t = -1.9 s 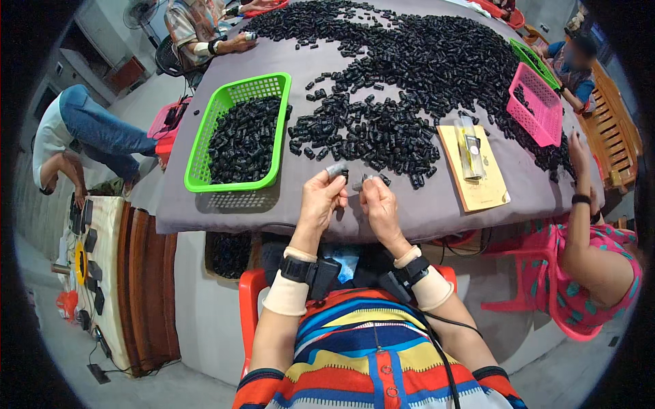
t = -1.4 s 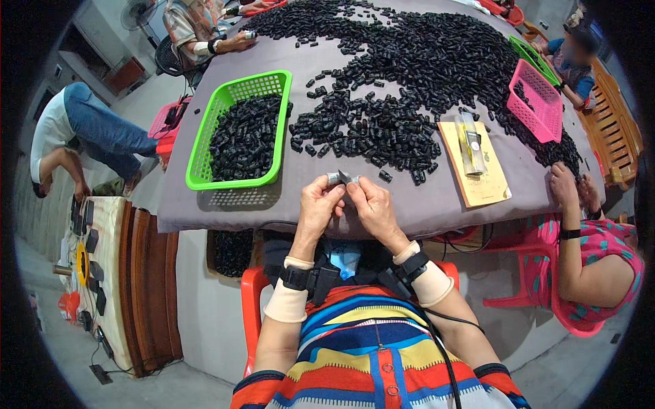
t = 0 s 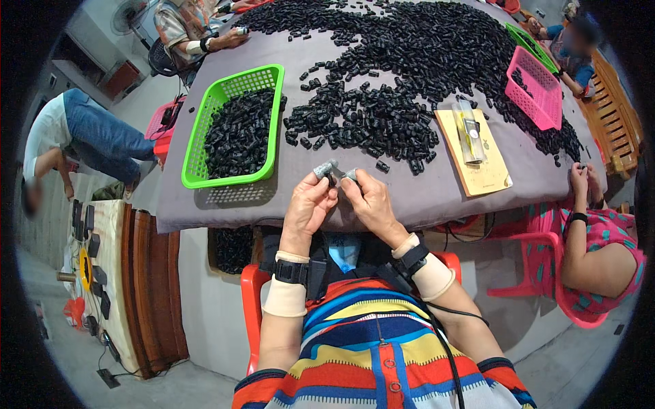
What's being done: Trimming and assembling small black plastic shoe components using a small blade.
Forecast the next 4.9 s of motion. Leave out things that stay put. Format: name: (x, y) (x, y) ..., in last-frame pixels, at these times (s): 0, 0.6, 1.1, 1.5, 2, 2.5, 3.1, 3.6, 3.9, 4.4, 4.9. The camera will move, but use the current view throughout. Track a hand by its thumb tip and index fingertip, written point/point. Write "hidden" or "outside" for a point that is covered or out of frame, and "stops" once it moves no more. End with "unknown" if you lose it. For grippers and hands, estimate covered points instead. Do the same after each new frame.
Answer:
small trimming blade with wrapped handle: (345, 175) (348, 177) (346, 178) (337, 184) (336, 184) (335, 184) (335, 184) (335, 184) (334, 183) (333, 180) (354, 170)
small black plastic component: (332, 179) (335, 177) (330, 179) (328, 179) (327, 179) (327, 178) (327, 177) (327, 178) (327, 178) (329, 175) (281, 152)
left hand: (325, 179)/(331, 166) (333, 183)/(336, 172) (319, 176)/(325, 168) (320, 174)/(327, 166) (321, 176)/(329, 167) (322, 176)/(330, 168) (323, 176)/(330, 169) (323, 177)/(331, 169) (322, 177)/(330, 169) (324, 178)/(331, 168) (284, 152)/(282, 141)

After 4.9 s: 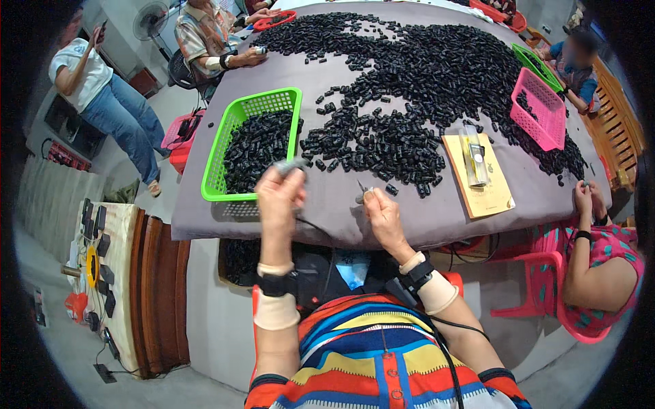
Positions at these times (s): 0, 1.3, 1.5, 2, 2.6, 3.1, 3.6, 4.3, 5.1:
small trimming blade with wrapped handle: (365, 191) (384, 191) (382, 189) (376, 189) (364, 191) (354, 201) (351, 202) stops
small black plastic component: (392, 190) (380, 185) (374, 185) (369, 193) (356, 197) (344, 196) stops
left hand: (301, 172)/(299, 162) (379, 194)/(380, 187) (371, 187)/(371, 182) (360, 203)/(363, 189) (352, 202)/(356, 190) (338, 196)/(343, 185) stops
right hand: (368, 193)/(367, 204) (389, 191)/(380, 204) (385, 191)/(377, 204) (377, 190)/(372, 206) (365, 194)/(370, 206) (356, 207)/(363, 212) (352, 209)/(359, 212) (350, 207)/(357, 212) (346, 208)/(354, 211)

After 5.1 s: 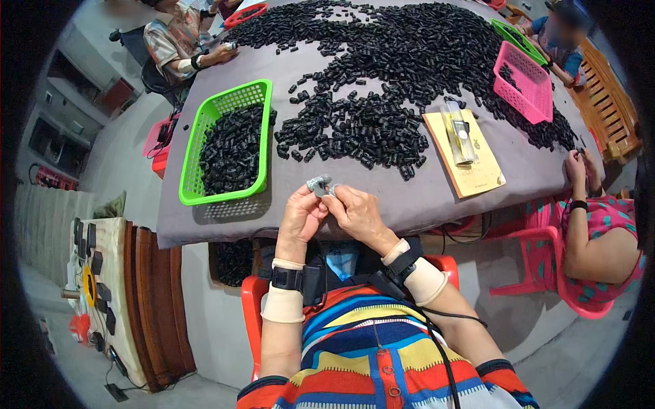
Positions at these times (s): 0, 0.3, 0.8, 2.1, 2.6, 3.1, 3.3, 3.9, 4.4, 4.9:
small trimming blade with wrapped handle: (329, 191) (329, 193) hidden (328, 192) (335, 189) (345, 178) (344, 181) (342, 180) (346, 177) (347, 182)
small black plastic component: (322, 186) (323, 187) (323, 185) (321, 186) (324, 188) (240, 137) hidden hidden hidden hidden
small black plastic component: (310, 154) (310, 154) (310, 154) (310, 154) (310, 154) (310, 154) (310, 154) (317, 170) (327, 181) (329, 185)
left hand: (319, 190)/(324, 177) (318, 190)/(324, 177) (319, 188)/(325, 178) (317, 190)/(323, 179) (319, 189)/(323, 179) (253, 136)/(244, 123) (304, 152)/(306, 143) (320, 179)/(314, 168) (325, 185)/(327, 171) (326, 186)/(327, 175)

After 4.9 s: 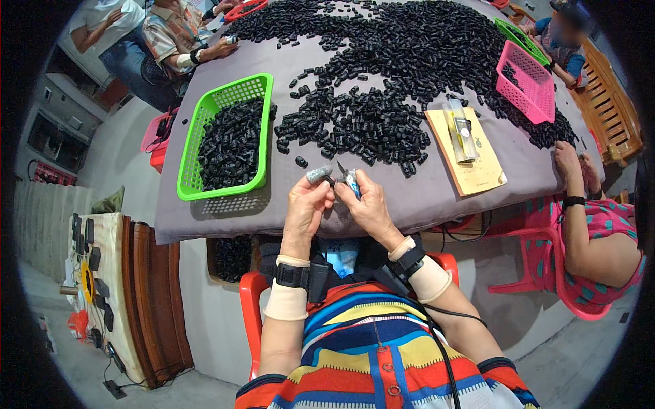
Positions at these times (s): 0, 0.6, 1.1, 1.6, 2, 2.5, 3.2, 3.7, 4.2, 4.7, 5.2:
small trimming blade with wrapped handle: (348, 178) (356, 177) (335, 184) (330, 188) (330, 187) (340, 179) (337, 182) (342, 177) (331, 186) stops
small black plastic component: (330, 181) (340, 183) (324, 180) (322, 181) (321, 182) (307, 179) hidden hidden hidden hidden hidden
small black plastic component: (301, 162) (301, 162) (301, 162) (301, 162) (301, 162) (301, 162) (303, 162) (327, 176) (321, 179) stops
left hand: (326, 182)/(328, 171) (335, 187)/(338, 177) (318, 183)/(322, 171) (317, 182)/(323, 172) (316, 184)/(324, 172) (307, 178)/(307, 165) (301, 166)/(308, 157) (323, 176)/(328, 163) (317, 177)/(324, 166) (317, 180)/(323, 167) (318, 184)/(323, 166)
right hand: (339, 184)/(352, 188) (342, 183)/(352, 185) (337, 191)/(345, 195) (333, 194)/(340, 197) (332, 194)/(341, 197) (341, 184)/(351, 194) (338, 188)/(347, 195) (343, 182)/(351, 191) (334, 193)/(342, 196) stops

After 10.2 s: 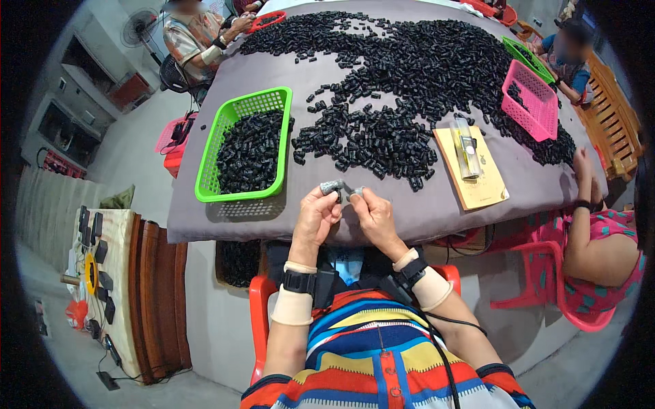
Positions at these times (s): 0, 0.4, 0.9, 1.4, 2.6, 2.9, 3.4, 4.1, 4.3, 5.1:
small black plastic component: (340, 193) (282, 144) hidden hidden hidden hidden hidden hidden hidden hidden
small black plastic component: hidden hidden (342, 162) (338, 189) stops
left hand: (334, 192)/(338, 182) (289, 150)/(283, 137) (343, 166)/(343, 158) (334, 187)/(337, 178) (333, 193)/(338, 179) (329, 190)/(334, 178) (329, 189)/(335, 177) (331, 190)/(337, 179) stops

